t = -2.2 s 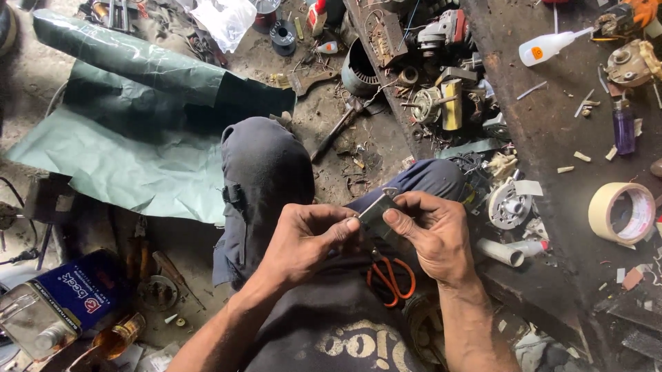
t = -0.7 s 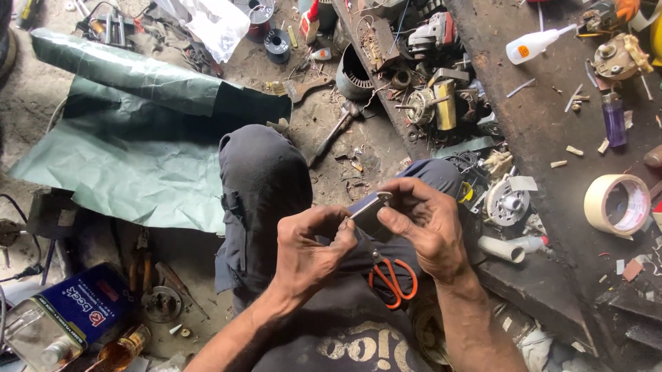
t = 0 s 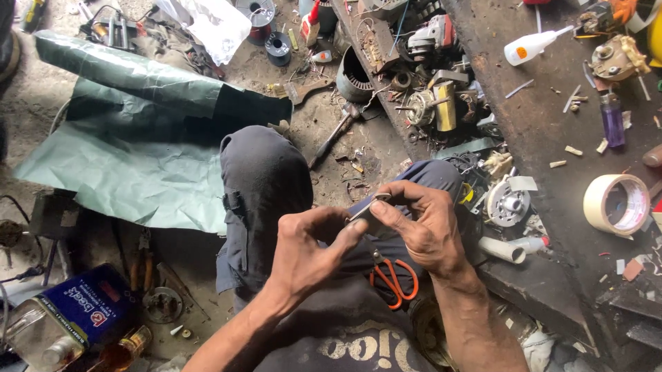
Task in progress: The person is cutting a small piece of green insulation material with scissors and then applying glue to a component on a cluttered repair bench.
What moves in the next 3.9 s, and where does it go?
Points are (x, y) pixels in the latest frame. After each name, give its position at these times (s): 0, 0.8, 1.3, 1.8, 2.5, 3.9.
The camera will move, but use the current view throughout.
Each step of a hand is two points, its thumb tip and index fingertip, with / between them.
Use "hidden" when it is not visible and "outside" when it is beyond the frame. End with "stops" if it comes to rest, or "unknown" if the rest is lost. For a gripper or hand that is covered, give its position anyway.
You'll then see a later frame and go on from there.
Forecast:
left hand: (360, 225)/(353, 219) (355, 211)/(355, 225) (355, 211)/(356, 228) (350, 211)/(354, 228) (353, 213)/(355, 222) (354, 218)/(355, 228)
right hand: (378, 203)/(377, 204) (365, 204)/(367, 213) (362, 204)/(366, 211) (358, 206)/(363, 210) (357, 209)/(360, 198) (363, 196)/(358, 206)

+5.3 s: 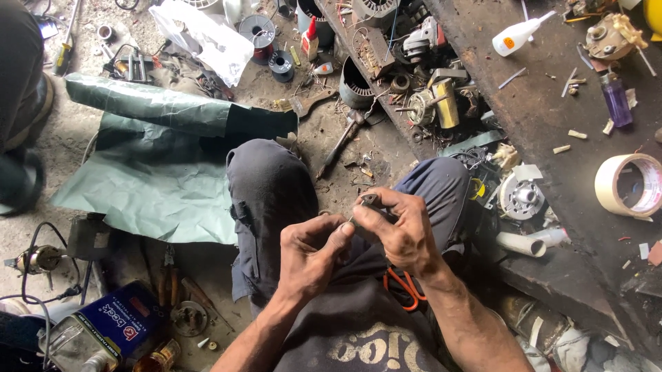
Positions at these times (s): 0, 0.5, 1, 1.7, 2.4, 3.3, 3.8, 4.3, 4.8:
left hand: (352, 224)/(355, 234) (354, 222)/(355, 235) (345, 219)/(351, 239) (345, 219)/(345, 241) (344, 223)/(343, 245) (340, 216)/(346, 237) (341, 218)/(347, 235) (336, 226)/(342, 230) (325, 232)/(327, 230)
right hand: (351, 204)/(355, 214) (361, 192)/(356, 210) (353, 213)/(355, 210) (348, 214)/(353, 208) (345, 224)/(346, 214) (352, 214)/(353, 214) (343, 213)/(348, 211) (347, 213)/(346, 215) (337, 206)/(342, 207)

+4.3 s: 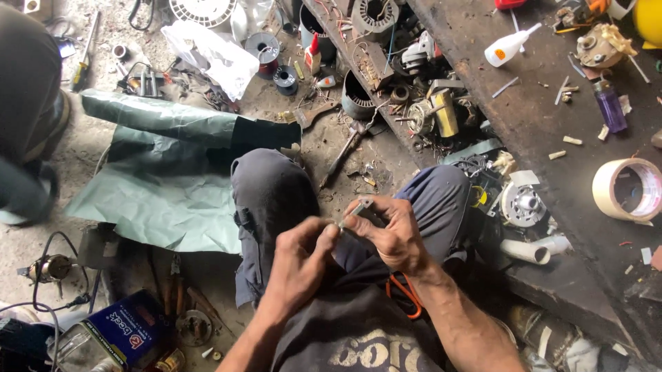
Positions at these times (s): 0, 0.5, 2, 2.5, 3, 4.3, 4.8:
small green insulation piece: (362, 213) (364, 214) (353, 227) (353, 222) (353, 226) (340, 255) (350, 221)
small metal bracket component: (359, 209) (358, 207) (349, 223) (344, 219) (345, 221) (334, 222) (322, 233)
left hand: (335, 231)/(342, 235) (326, 237)/(327, 236) (325, 236)/(326, 262) (323, 248)/(323, 240) (319, 235)/(325, 256) (312, 234)/(306, 260) (310, 227)/(320, 259)
right hand: (345, 218)/(346, 220) (336, 212)/(342, 213) (335, 232)/(335, 230) (317, 228)/(324, 227) (322, 227)/(330, 230) (378, 201)/(346, 210) (342, 231)/(342, 220)

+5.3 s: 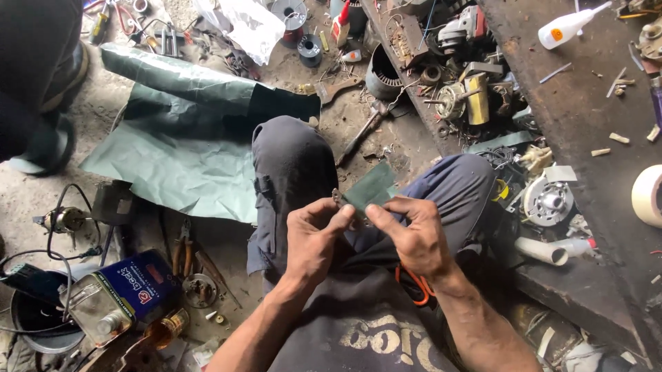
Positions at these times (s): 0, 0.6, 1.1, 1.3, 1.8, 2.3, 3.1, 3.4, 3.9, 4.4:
small green insulation piece: (370, 188) (384, 196) (390, 193) (385, 188) (390, 192) (392, 193) (398, 201) (400, 206) (410, 208) (358, 170)
small metal bracket component: (346, 206) (361, 210) (373, 203) (368, 198) (366, 202) (366, 204) (375, 210) (379, 214) (396, 214) (394, 212)
orange-handled scissors: (412, 282) (412, 282) (398, 260) (423, 266) (405, 261) (404, 264) (405, 264) (407, 267) (421, 268) (419, 266)
left hand: (357, 206)/(358, 210) (371, 207)/(368, 213) (375, 202)/(372, 211) (370, 198)/(369, 205) (369, 203)/(367, 207) (370, 203)/(367, 209) (378, 211)/(372, 215) (384, 218)/(379, 218) (400, 217)/(396, 219) (397, 208)/(394, 211)
right hand: (365, 209)/(370, 221) (374, 188)/(374, 196) (407, 286)/(416, 266) (410, 269)/(421, 258) (405, 265)/(400, 274) (389, 261)/(401, 273) (388, 258)/(404, 273) (386, 257)/(401, 273) (395, 261)/(407, 276) (389, 227)/(393, 231)

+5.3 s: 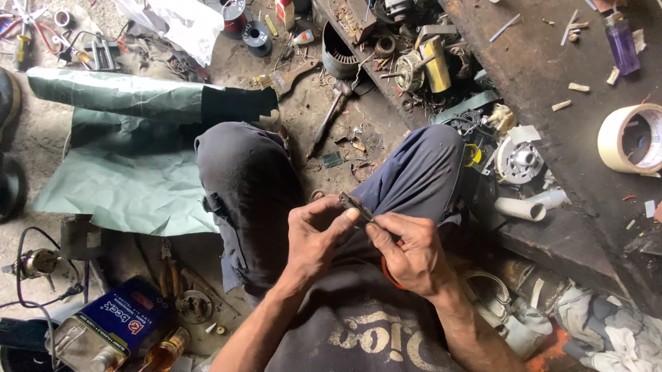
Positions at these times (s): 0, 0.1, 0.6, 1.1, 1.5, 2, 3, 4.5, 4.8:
small metal bracket component: (357, 207) (356, 206) (351, 206) (345, 196) (328, 184) (335, 185) (341, 188) stops
white glue bottle: outside outside outside outside outside (387, 188) (381, 193) stops
left hand: (357, 208)/(354, 208) (364, 210)/(361, 208) (358, 205)/(357, 211) (352, 199)/(350, 202) (331, 184)/(334, 196) (338, 188)/(335, 184) (348, 191)/(343, 186) stops
right hand: (370, 224)/(370, 241) (365, 218)/(364, 232) (358, 224)/(363, 243) (362, 214)/(365, 208) outside (372, 198)/(379, 189) (362, 197)/(369, 189) (364, 197)/(370, 192) (363, 199)/(369, 195)

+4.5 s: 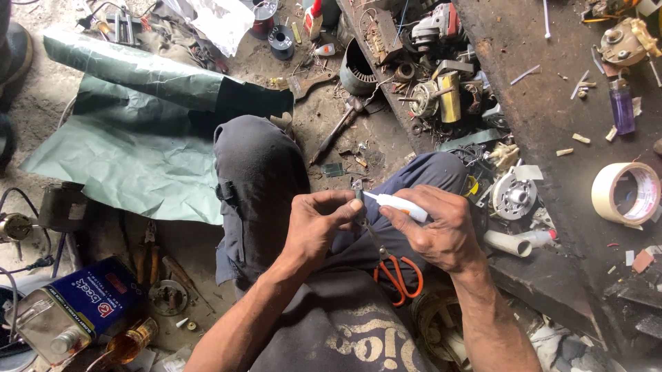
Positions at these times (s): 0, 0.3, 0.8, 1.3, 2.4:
white glue bottle: (401, 207) (400, 208) (400, 215) (400, 223) (437, 119)
left hand: (363, 202)/(357, 196) (362, 201)/(357, 198) (365, 199)/(357, 195) (363, 195)/(357, 191) (353, 194)/(347, 194)
right hand: (383, 207)/(389, 203) (382, 209)/(387, 206) (381, 217)/(387, 214) (382, 225)/(387, 223) (429, 125)/(437, 114)

